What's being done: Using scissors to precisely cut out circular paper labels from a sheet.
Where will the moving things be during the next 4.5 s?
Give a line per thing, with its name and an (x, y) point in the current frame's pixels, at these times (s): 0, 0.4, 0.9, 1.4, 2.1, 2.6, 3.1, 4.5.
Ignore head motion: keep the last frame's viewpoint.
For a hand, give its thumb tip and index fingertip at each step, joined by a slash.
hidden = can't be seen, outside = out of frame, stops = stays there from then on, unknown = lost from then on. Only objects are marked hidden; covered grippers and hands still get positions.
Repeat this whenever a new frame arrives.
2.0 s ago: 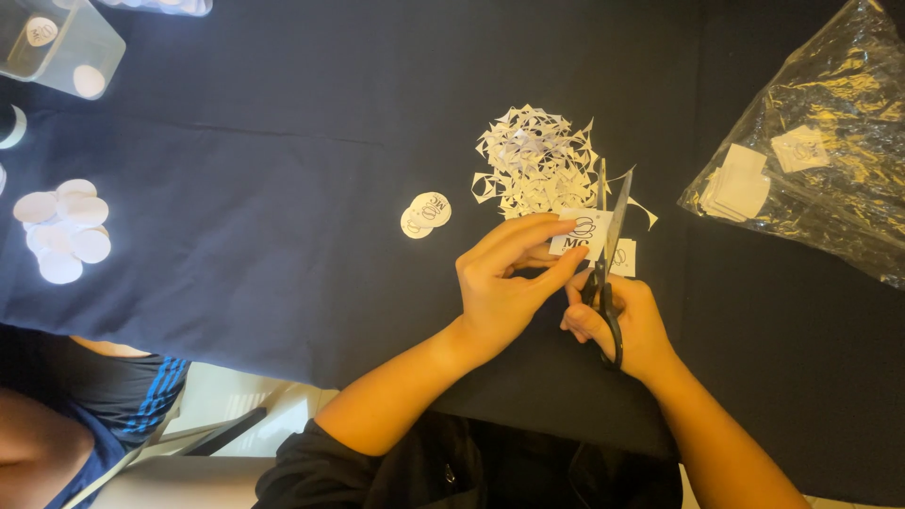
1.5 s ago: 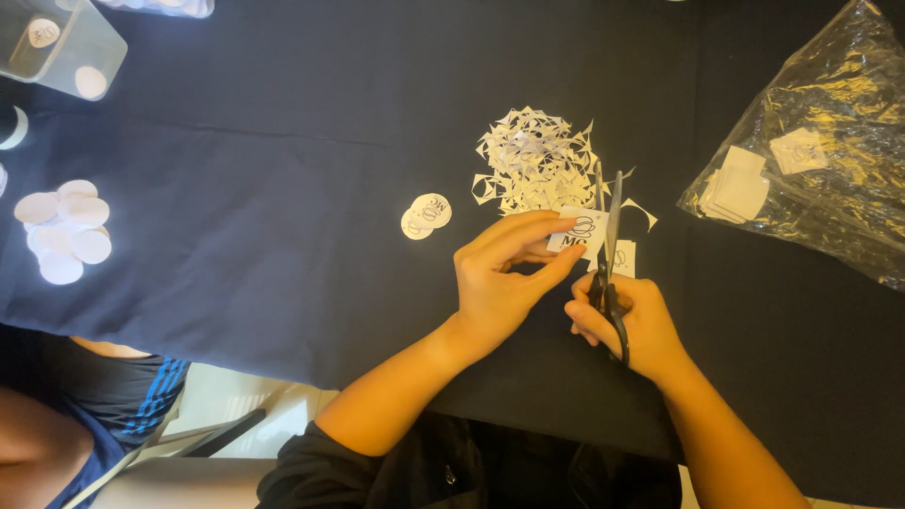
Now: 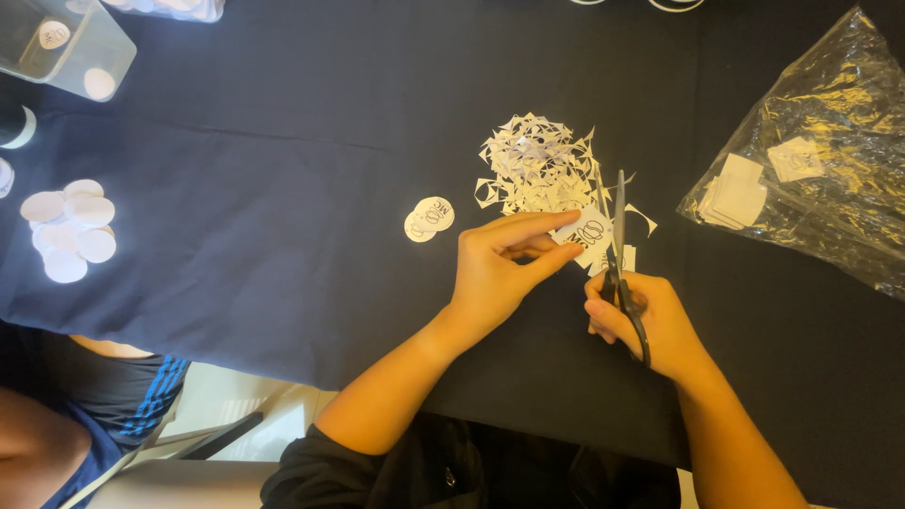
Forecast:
black-handled scissors: (617, 274) (617, 274) (615, 275) (612, 272) (598, 276) stops
left hand: (575, 247)/(572, 212) (576, 248)/(573, 209) (579, 243)/(571, 205) (570, 241)/(568, 204) (565, 228)/(554, 222) (575, 248)/(556, 249) (581, 256)/(571, 239) (579, 251)/(569, 230)
right hand: (584, 301)/(586, 309) (585, 301)/(586, 309) (583, 302)/(588, 310) (582, 299)/(588, 310) (564, 307)/(563, 304) (562, 309)/(563, 306) (563, 307)/(561, 315) (566, 315)/(572, 321)

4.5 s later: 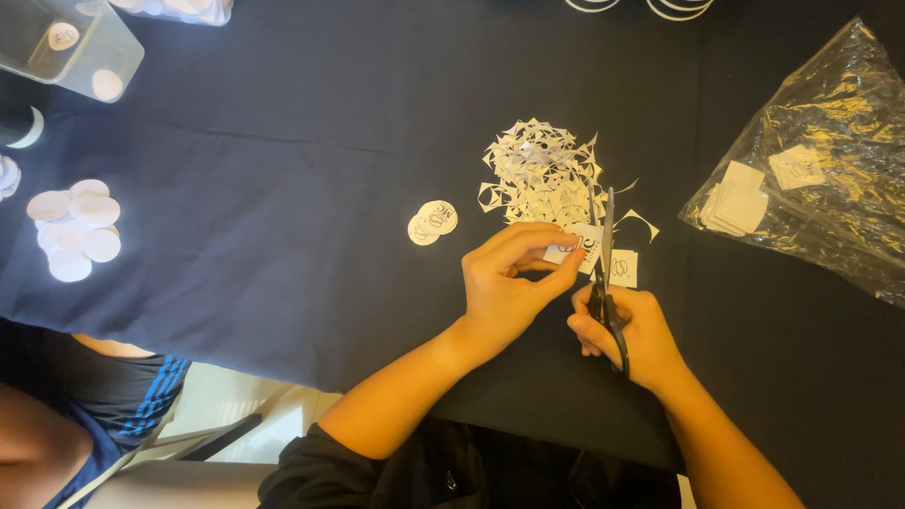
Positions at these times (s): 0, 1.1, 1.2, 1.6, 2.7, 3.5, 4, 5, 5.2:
left hand: (582, 255)/(573, 234) (589, 252)/(576, 216) (590, 254)/(578, 218) (590, 255)/(578, 217) (577, 240)/(578, 209) (569, 242)/(582, 219) (565, 238)/(567, 217) (565, 235)/(574, 218) (568, 238)/(576, 222)
right hand: (568, 318)/(574, 325) (579, 320)/(571, 303) (580, 322)/(569, 302) (578, 322)/(568, 304) (577, 321)/(581, 321) stops

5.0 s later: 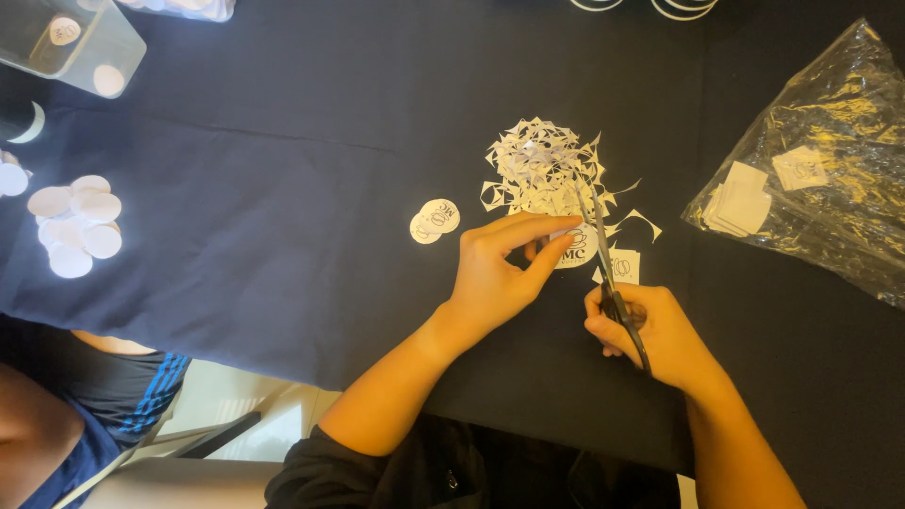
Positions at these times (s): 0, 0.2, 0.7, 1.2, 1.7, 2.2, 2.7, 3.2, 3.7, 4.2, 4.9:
black-handled scissors: (608, 280) (609, 280) (608, 279) (609, 275) (635, 261) (599, 270) (604, 271) (604, 269) (592, 278) (605, 279) (603, 277)
white MC paper label: (573, 246) (573, 247) (575, 249) (576, 249) (579, 238) (564, 215) (551, 210) (556, 225) (572, 216) (593, 239) (590, 236)
left hand: (569, 234)/(577, 217) (572, 237)/(580, 220) (573, 240)/(579, 221) (573, 241)/(579, 222) (569, 236)/(575, 220) (555, 224)/(556, 204) (547, 218)/(545, 197) (561, 228)/(559, 221) (562, 228)/(554, 198) (588, 253)/(583, 225) (586, 249)/(579, 225)
right hand: (582, 320)/(587, 321) (583, 317)/(587, 322) (581, 317)/(587, 320) (585, 318)/(595, 321) (591, 292)/(591, 291) (595, 281)/(569, 313) (584, 291)/(566, 299) (577, 297)/(565, 297) (565, 306)/(557, 295) (572, 303)/(564, 288) (570, 304)/(560, 295)

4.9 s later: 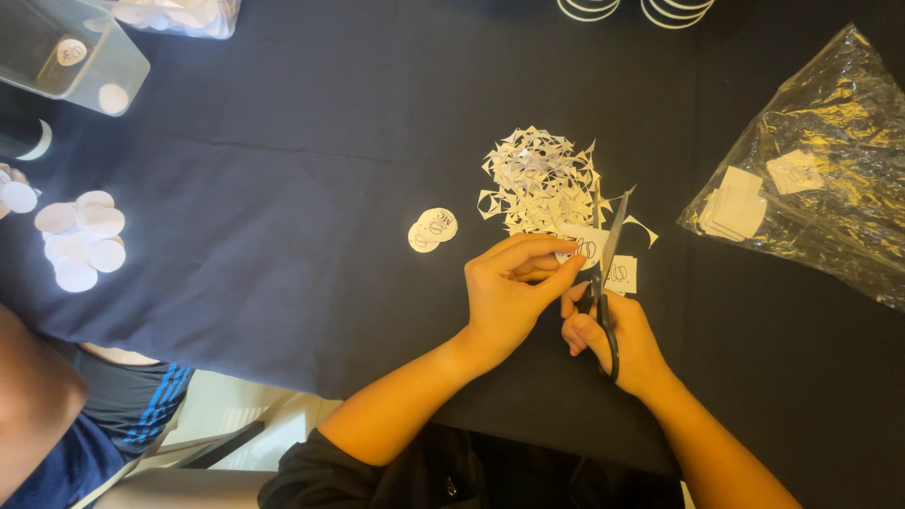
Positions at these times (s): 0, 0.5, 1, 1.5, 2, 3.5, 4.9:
left hand: (579, 259)/(571, 235) (578, 256)/(570, 233) (573, 250)/(567, 225) (571, 253)/(559, 215) (572, 252)/(564, 217) (566, 250)/(562, 220) (565, 249)/(566, 224)
right hand: (566, 313)/(556, 304) (570, 312)/(561, 315) (567, 311)/(563, 318) (571, 310)/(565, 312) (576, 311)/(574, 313) (579, 320)/(583, 319) (580, 320)/(572, 314)

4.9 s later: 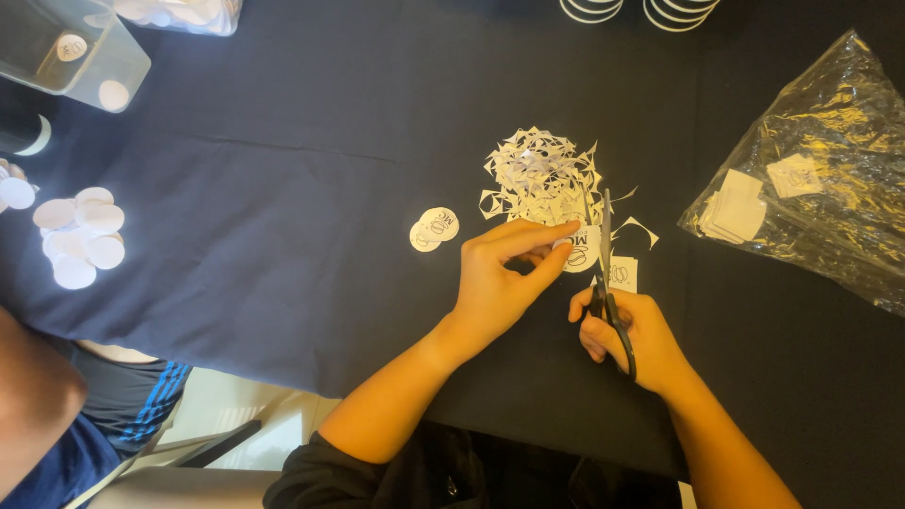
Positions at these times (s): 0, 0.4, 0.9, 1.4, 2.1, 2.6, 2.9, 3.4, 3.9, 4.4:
right hand: (581, 318)/(574, 313) (577, 318)/(574, 320) (576, 318)/(581, 325) (581, 322)/(582, 322) (578, 320)/(585, 325) (581, 324)/(588, 327) (587, 329)/(593, 327) (591, 332)/(592, 324) (587, 322)/(592, 321) (578, 325)/(579, 322)

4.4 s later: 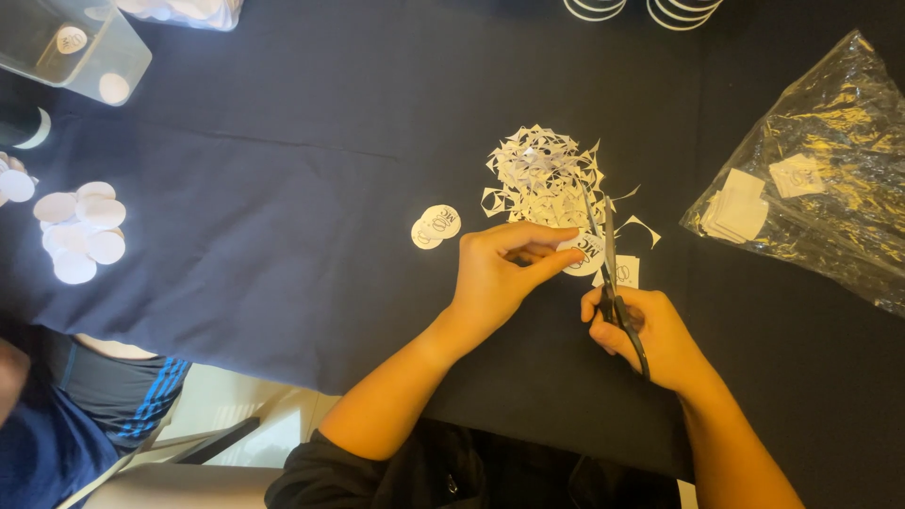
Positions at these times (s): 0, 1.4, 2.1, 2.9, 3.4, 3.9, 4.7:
black-handled scissors: (609, 284) (609, 283) (607, 281) (602, 276) (589, 285) (665, 252) (651, 259)
white MC paper label: (583, 253) (579, 256) (574, 253) (516, 206) hidden hidden (433, 214)
left hand: (580, 260)/(574, 229) (578, 256)/(574, 230) (575, 250)/(574, 226) (514, 197)/(512, 182) (449, 210)/(435, 186) (473, 221)/(462, 197) (602, 286)/(600, 269)
right hand: (581, 323)/(581, 320) (582, 322)/(587, 325) (584, 328)/(590, 325) (590, 311)/(583, 313) (577, 327)/(586, 339) (619, 274)/(661, 257) (622, 289)/(642, 256)

